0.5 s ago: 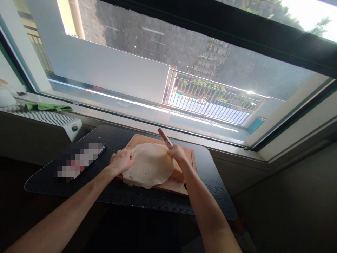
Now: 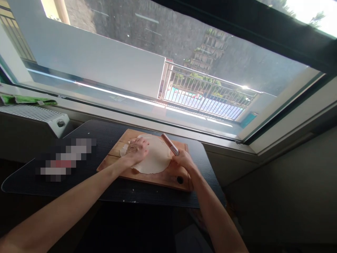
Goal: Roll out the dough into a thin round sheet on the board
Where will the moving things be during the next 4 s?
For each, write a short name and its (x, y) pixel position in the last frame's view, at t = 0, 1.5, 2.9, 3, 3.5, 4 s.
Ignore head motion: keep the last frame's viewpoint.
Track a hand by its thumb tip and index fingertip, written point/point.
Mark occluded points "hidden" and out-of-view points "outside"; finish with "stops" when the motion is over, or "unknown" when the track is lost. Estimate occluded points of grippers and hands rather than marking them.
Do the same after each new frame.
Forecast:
wooden rolling pin: (177, 153) (180, 167) (176, 166) (177, 163) (179, 161) (179, 159)
left hand: (145, 149)/(146, 146) (141, 162)/(144, 156) stops
right hand: (172, 155)/(175, 156) (160, 148)/(162, 146) (158, 154)/(161, 149) (160, 150)/(163, 147) (162, 145)/(166, 142) (165, 142)/(168, 141)

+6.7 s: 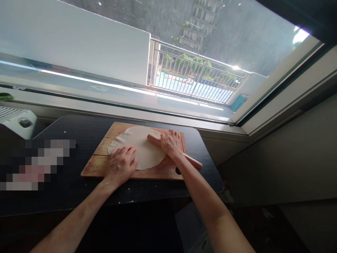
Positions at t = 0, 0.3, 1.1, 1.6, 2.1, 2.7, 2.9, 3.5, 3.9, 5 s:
wooden rolling pin: (174, 151) (174, 151) (184, 150) (183, 154) (182, 157) (177, 159) (182, 152) (174, 151) (177, 149) (174, 157)
right hand: (162, 135)/(163, 136) (162, 140)/(164, 143) (159, 130)/(162, 130) (157, 133)/(160, 133) (156, 133)/(159, 131) (147, 135)/(151, 133) (155, 130)/(157, 129) (150, 131)/(154, 129) (156, 127)/(162, 127) (144, 133)/(151, 129)

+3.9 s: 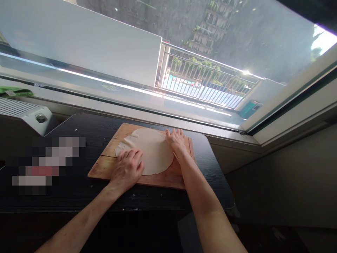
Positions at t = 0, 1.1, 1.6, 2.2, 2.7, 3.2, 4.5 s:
wooden rolling pin: (184, 156) (181, 164) (178, 159) (190, 164) (180, 152) hidden (184, 164)
right hand: (164, 131)/(169, 131) (152, 137)/(158, 132) (160, 136)/(164, 133) (173, 149)/(174, 146) (161, 134)/(165, 133) unknown

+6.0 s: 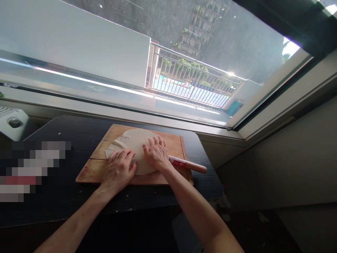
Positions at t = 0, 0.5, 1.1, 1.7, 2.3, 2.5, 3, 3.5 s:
wooden rolling pin: (176, 161) (176, 159) (177, 157) (175, 164) (176, 158) (176, 145) (176, 147) (177, 149)
right hand: (144, 143)/(148, 139) (146, 140)/(149, 137) (152, 132)/(155, 133) (147, 136)/(150, 133) (161, 144)/(161, 142) (160, 140)/(158, 137) (154, 122)/(156, 124) (152, 126)/(155, 127)

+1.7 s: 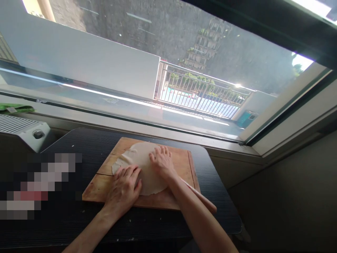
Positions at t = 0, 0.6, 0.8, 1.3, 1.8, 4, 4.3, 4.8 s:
wooden rolling pin: (183, 182) (184, 175) (183, 161) (184, 163) (184, 164) (189, 166) (185, 165) (179, 164)
round dough sheet: (144, 167) (144, 166) (145, 166) (145, 166) (145, 166) (144, 165) (144, 171) (144, 178)
left hand: (139, 177)/(143, 168) (139, 177)/(143, 169) (139, 177)/(143, 169) (139, 177)/(142, 168) (139, 177)/(142, 168) (164, 172)/(165, 175) (161, 181)/(165, 184) (128, 155)/(128, 155)
right hand: (154, 150)/(157, 146) (168, 159)/(168, 156) (167, 155)/(165, 151) (161, 135)/(163, 137) (159, 139)/(162, 140) (181, 165)/(183, 164) unknown

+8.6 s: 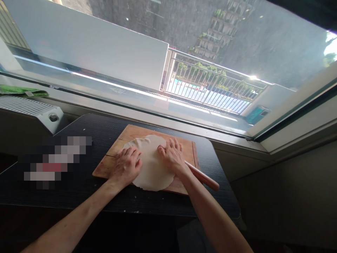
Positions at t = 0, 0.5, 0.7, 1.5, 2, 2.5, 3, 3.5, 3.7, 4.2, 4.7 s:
wooden rolling pin: (189, 167) (187, 164) (188, 161) (184, 164) (183, 159) (183, 157) (182, 157) (181, 156) (179, 166) (178, 167) (178, 164)
right hand: (160, 147)/(165, 141) (158, 149)/(163, 143) (162, 142)/(165, 140) (153, 154)/(159, 144) (155, 147)/(160, 139) (155, 143)/(161, 137) (156, 141)/(159, 138) (156, 142)/(160, 138) (150, 160)/(155, 150) (149, 163)/(154, 149) (149, 155)/(155, 144)

